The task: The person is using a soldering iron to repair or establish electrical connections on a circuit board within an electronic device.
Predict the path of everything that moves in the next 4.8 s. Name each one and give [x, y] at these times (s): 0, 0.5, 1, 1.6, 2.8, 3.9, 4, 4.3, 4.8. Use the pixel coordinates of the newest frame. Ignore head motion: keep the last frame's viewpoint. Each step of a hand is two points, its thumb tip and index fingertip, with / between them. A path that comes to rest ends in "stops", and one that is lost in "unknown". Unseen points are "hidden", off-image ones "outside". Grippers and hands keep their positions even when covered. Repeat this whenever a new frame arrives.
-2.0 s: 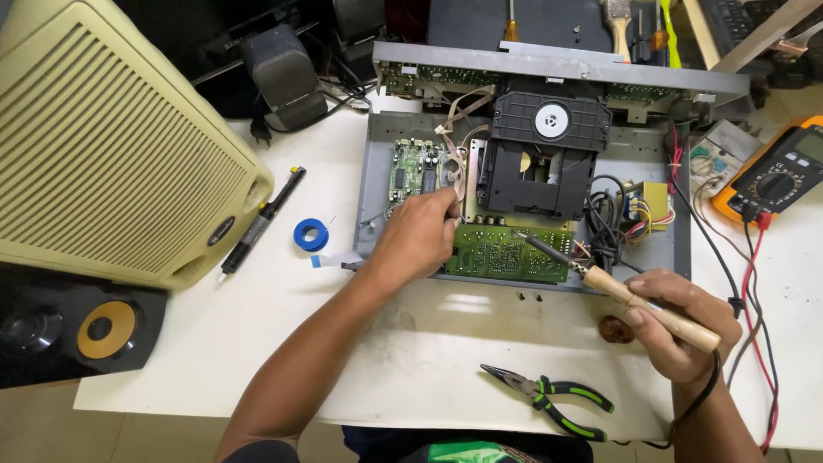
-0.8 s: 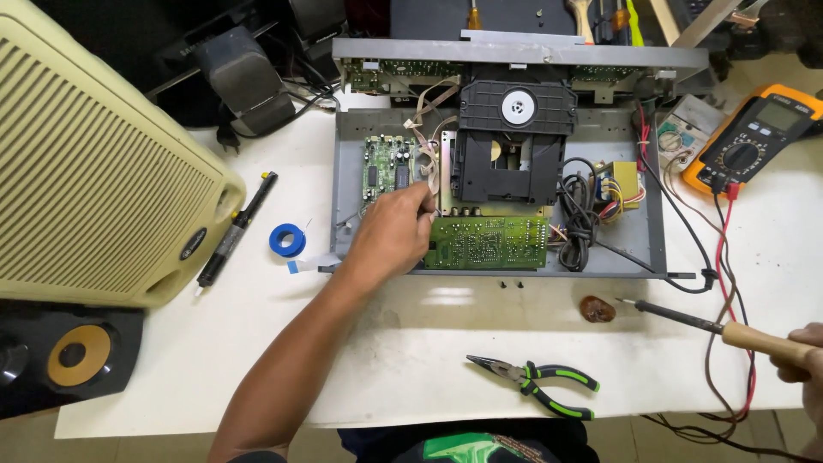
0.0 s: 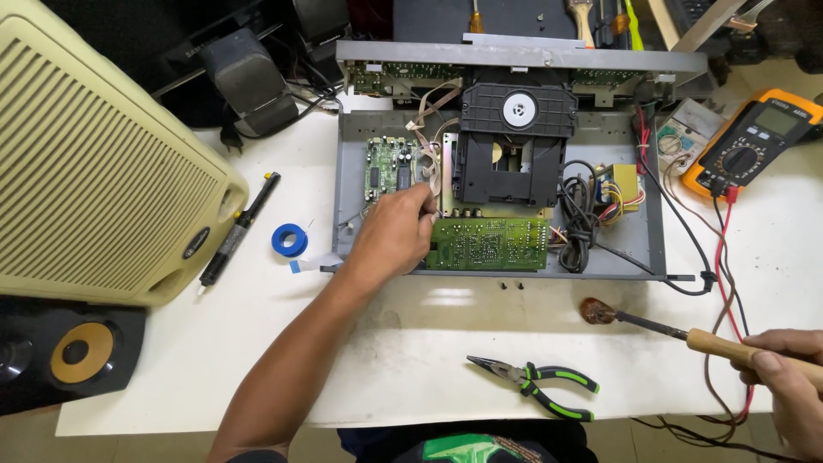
wooden-handled soldering iron: [707, 342] [707, 344] [705, 344] [724, 344] [585, 244] [581, 252] [582, 252] [600, 247] [598, 248]
right hand: [764, 354]/[751, 340] [765, 358]/[751, 342] [762, 357]/[749, 341] [794, 363]/[775, 341] [623, 247]/[613, 232] [615, 257]/[609, 240] [619, 257]/[612, 241] [638, 256]/[631, 239] [638, 256]/[632, 240]

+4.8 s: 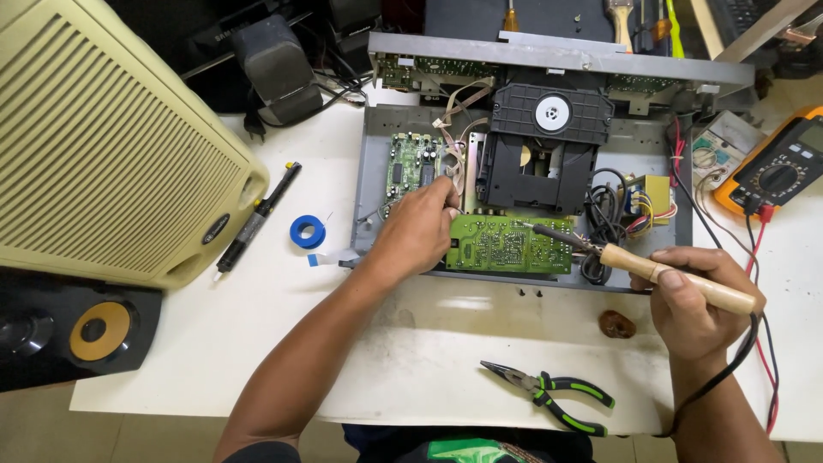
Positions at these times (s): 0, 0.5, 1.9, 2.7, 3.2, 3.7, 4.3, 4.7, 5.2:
right hand: [669, 273]/[663, 256] [662, 274]/[660, 258] [649, 286]/[652, 269] [651, 284]/[655, 267] [652, 285]/[654, 267] [653, 283]/[656, 264] [653, 282]/[654, 265] [647, 283]/[653, 267] [644, 287]/[649, 270]

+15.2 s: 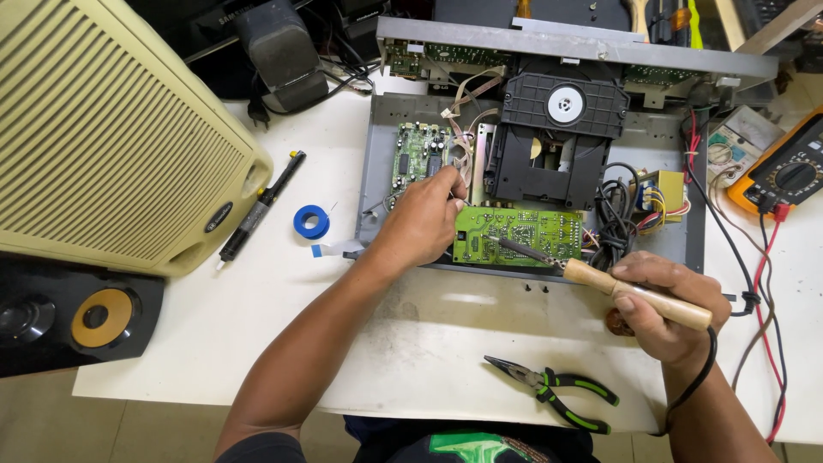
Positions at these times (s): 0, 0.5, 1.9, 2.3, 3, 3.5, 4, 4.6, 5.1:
right hand: [623, 294]/[624, 272] [621, 293]/[623, 272] [622, 295]/[625, 275] [621, 294]/[624, 274] [620, 293]/[623, 274] [620, 292]/[623, 271] [619, 293]/[622, 271] [618, 294]/[620, 271] [643, 294]/[638, 272]

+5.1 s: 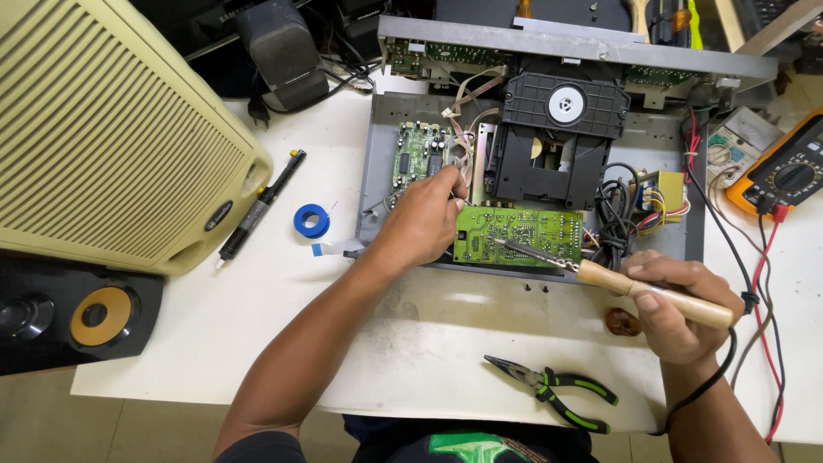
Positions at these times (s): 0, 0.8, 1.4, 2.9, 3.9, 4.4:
wooden-handled soldering iron: [604, 278] [588, 274] [587, 275] [703, 340] [731, 407] [728, 407]
right hand: [642, 293]/[638, 272] [620, 290]/[621, 271] [618, 290]/[622, 270] [775, 385]/[742, 331] [750, 438]/[754, 416] [746, 439]/[751, 416]

